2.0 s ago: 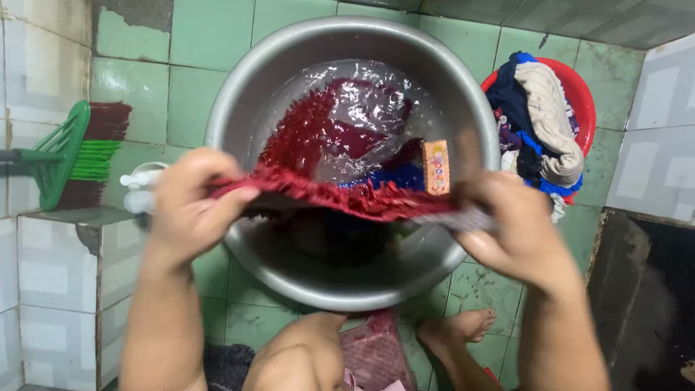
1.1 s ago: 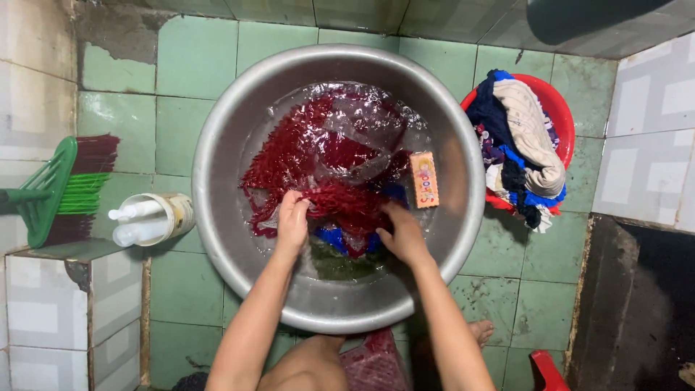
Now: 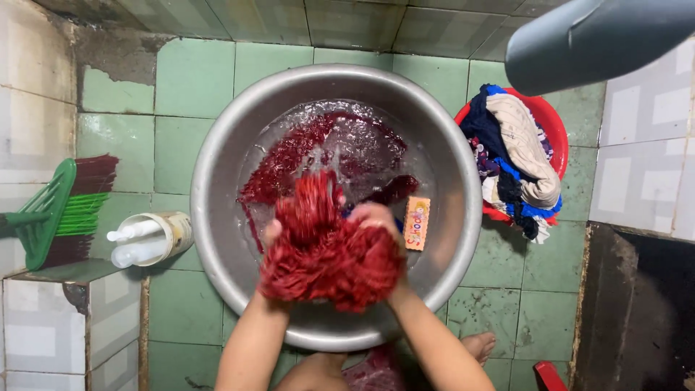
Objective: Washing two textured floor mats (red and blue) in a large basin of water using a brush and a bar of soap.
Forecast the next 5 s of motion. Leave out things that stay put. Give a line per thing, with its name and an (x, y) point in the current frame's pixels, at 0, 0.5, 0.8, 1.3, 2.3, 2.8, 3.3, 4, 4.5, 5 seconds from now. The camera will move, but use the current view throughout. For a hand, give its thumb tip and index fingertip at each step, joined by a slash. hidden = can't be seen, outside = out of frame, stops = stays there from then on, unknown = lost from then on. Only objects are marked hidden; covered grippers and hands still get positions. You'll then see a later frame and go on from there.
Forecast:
red shaggy mat: (331, 255) (368, 280) (353, 228) (336, 207) (335, 248) (329, 252) (354, 209) (329, 253) (382, 205) (502, 160)
blue cloth mat: (315, 239) (315, 239) (315, 239) (315, 239) (315, 239) (315, 239) (315, 239) (315, 239) (315, 239) (346, 241)
left hand: (285, 229)/(317, 199) (353, 298)/(347, 288) (300, 226)/(298, 223) (302, 208)/(297, 200) (316, 207)/(313, 189) (320, 251)/(315, 233) (266, 225)/(323, 192) (292, 258)/(291, 236) (296, 208)/(297, 192) (319, 218)/(316, 208)
right hand: (356, 235)/(357, 229) (358, 236)/(357, 222) (391, 201)/(387, 176) (375, 204)/(386, 176) (360, 282)/(353, 258) (336, 249)/(373, 202) (359, 216)/(358, 216) (347, 229)/(345, 222) (395, 220)/(411, 204) (474, 193)/(515, 186)

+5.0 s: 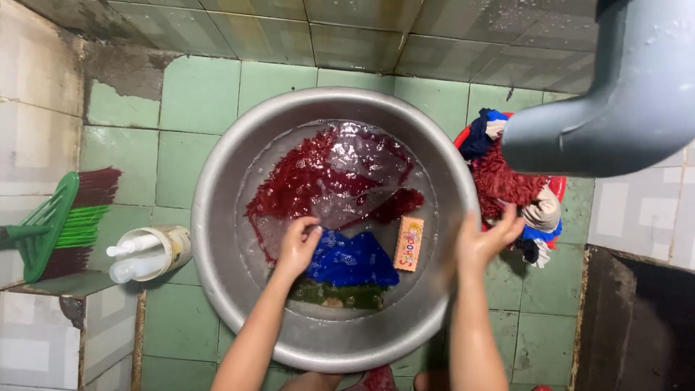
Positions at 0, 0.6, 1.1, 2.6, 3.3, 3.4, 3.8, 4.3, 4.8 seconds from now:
red shaggy mat: (329, 179) (329, 179) (329, 179) (342, 187) (344, 240) (343, 256) (339, 253) (340, 204) (351, 207)
blue cloth mat: (350, 258) (314, 233) (308, 264) (360, 277) stops
orange scrub brush: (408, 243) (408, 243) (408, 243) (408, 243) (408, 243) (408, 243) (408, 243) (415, 217) (420, 229)
left hand: (320, 230)/(317, 219) (293, 241)/(295, 238) (285, 278)/(274, 253) (310, 248)/(304, 245) (308, 274)/(323, 248) (304, 258)/(314, 244) (266, 274)/(272, 255) (289, 223)/(274, 212) (296, 238)/(291, 231)
right hand: (474, 211)/(515, 206) (357, 253)/(362, 251) (336, 248)/(335, 239) (355, 247)/(358, 227) (326, 287)/(342, 282) (336, 310)/(356, 301) (383, 236)/(400, 222) (398, 231)/(417, 201) (402, 242)/(432, 228)

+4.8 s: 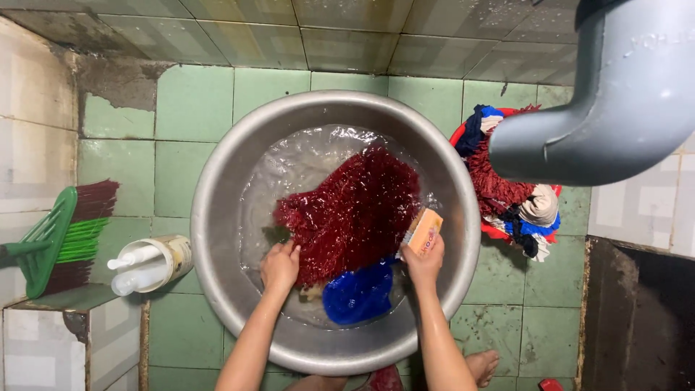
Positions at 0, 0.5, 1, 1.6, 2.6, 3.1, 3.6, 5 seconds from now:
red shaggy mat: (350, 215) (339, 209) (340, 224) (320, 208) (346, 213) (331, 212) (328, 213) (339, 220)
orange scrub brush: (421, 232) (381, 241) (384, 241) (438, 189) (295, 256) (396, 219) (396, 209) (370, 237)
left hand: (298, 247)/(292, 240) (293, 254)/(289, 239) (305, 270)/(298, 239) (259, 210)/(254, 190) (276, 249)/(288, 243) (285, 257)/(277, 246) (260, 267)/(250, 247) (304, 221)/(285, 200)
right hand: (403, 246)/(434, 231) (371, 255)/(386, 233) (381, 250)/(384, 233) (429, 203)/(445, 180) (309, 265)/(315, 243) (399, 242)/(415, 209) (417, 229)/(414, 196) (368, 258)/(384, 235)

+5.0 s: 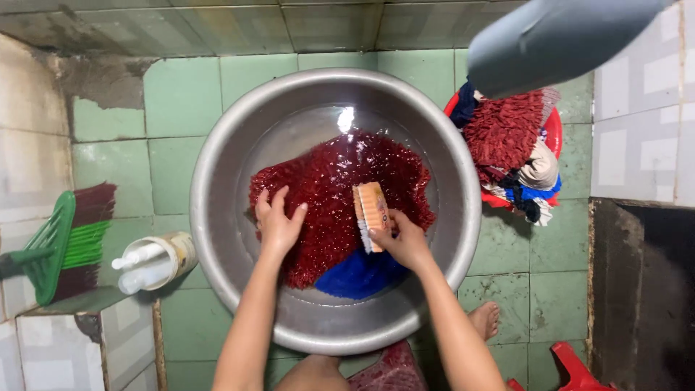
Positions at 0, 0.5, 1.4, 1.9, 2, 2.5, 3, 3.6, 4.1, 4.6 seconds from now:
red shaggy mat: (339, 201) (342, 199) (351, 198) (355, 201) (354, 202) (344, 201) (336, 211) (324, 232) (314, 264) (357, 268)
orange scrub brush: (371, 216) (352, 212) (323, 215) (325, 208) (316, 218) (315, 214) (374, 202) (344, 226) (367, 261) (441, 293)
left hand: (304, 206)/(284, 187) (277, 225)/(274, 221) (287, 235)/(294, 230) (278, 225)/(289, 217) (272, 226)/(281, 221) (261, 219)/(264, 216) (272, 225)/(269, 224) (316, 258)/(320, 242) (300, 274)/(306, 253) (297, 277)/(291, 267)
right hand: (372, 235)/(385, 212) (356, 235)/(369, 210) (335, 229)/(345, 212) (322, 220)/(325, 199) (324, 225)/(321, 204) (325, 238)/(318, 213) (374, 214)/(385, 201) (354, 242)/(344, 213) (379, 277)/(364, 242) (427, 332)/(416, 279)

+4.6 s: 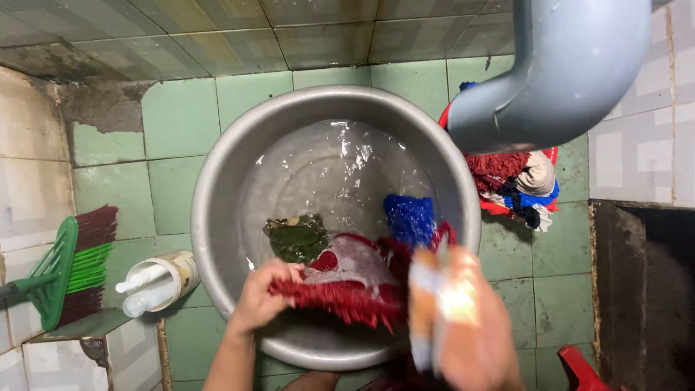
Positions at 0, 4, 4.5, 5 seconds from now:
red shaggy mat: (353, 282) (344, 226) stops
orange scrub brush: (440, 304) (365, 211) stops
right hand: (418, 353)/(408, 296) (491, 360)/(502, 343) (486, 362)/(498, 338) (482, 367)/(494, 337)

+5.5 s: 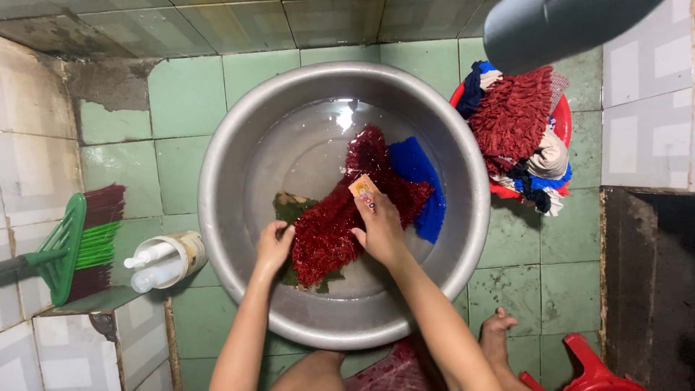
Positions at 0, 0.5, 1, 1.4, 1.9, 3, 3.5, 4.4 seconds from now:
red shaggy mat: (350, 214) (355, 213) (360, 206) (374, 207) (372, 205) (368, 202) (371, 204) (361, 210)
orange scrub brush: (366, 195) (372, 202) (339, 214) (330, 222) (323, 232) (346, 223) (351, 223) (408, 203)
left hand: (291, 227)/(285, 224) (306, 240)/(297, 237) (293, 228)/(303, 229) (306, 233)/(312, 229) (305, 228)/(311, 227) (294, 235)/(297, 232) (305, 236)/(310, 236) (291, 230)/(302, 228)
right hand: (353, 231)/(358, 197) (377, 232)/(374, 201) (349, 242)/(333, 216) (350, 243)/(345, 209) (340, 254)/(331, 228) (353, 229)/(355, 238) (362, 248)/(357, 224) (408, 229)/(400, 203)

